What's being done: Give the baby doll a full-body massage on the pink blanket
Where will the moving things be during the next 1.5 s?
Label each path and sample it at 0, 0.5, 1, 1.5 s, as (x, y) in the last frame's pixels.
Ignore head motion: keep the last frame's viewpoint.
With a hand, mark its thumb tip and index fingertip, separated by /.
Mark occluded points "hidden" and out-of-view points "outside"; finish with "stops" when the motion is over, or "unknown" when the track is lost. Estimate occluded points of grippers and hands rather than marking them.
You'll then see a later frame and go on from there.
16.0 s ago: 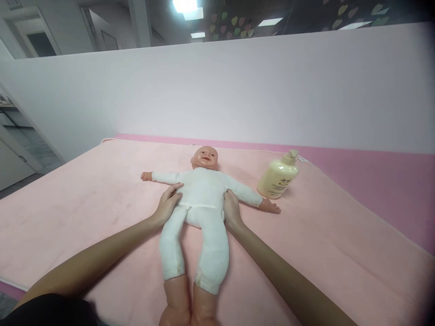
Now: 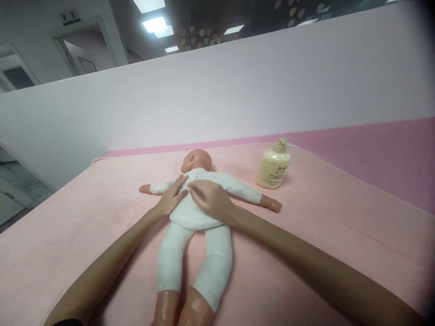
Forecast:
left hand: (189, 189)/(189, 176) (193, 198)/(197, 190) (191, 185)/(194, 186) (194, 189)/(198, 187)
right hand: (193, 190)/(190, 190) (204, 219)/(194, 211) (205, 200)/(206, 203) (208, 190)/(207, 191)

